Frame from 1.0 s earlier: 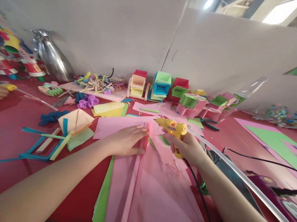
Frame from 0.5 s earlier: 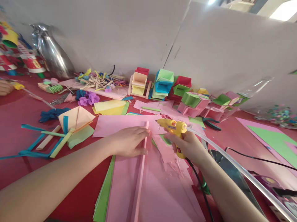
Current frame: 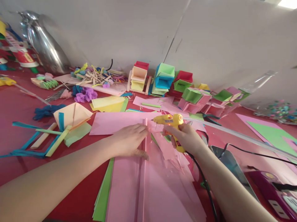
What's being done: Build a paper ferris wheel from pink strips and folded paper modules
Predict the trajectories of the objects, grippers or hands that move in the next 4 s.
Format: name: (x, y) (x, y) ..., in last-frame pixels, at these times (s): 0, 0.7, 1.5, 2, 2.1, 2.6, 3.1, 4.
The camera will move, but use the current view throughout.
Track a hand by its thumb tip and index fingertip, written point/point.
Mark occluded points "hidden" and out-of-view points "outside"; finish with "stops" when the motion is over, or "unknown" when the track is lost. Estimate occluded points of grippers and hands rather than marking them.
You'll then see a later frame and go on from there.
yellow hot glue gun: (173, 123) (172, 125) (174, 130) (175, 134) (176, 135) (177, 145) (182, 157) (182, 169)
long folded pink paper strip: (143, 165) (143, 165) (143, 166) (143, 166) (143, 166) (143, 168) (142, 171) (142, 173)
right hand: (165, 126)/(166, 135) (164, 128)/(167, 136) (165, 135)/(172, 147) (166, 139)/(173, 149) (166, 140)/(174, 151) (169, 151)/(178, 162) (171, 162)/(179, 176) (171, 175)/(183, 193)

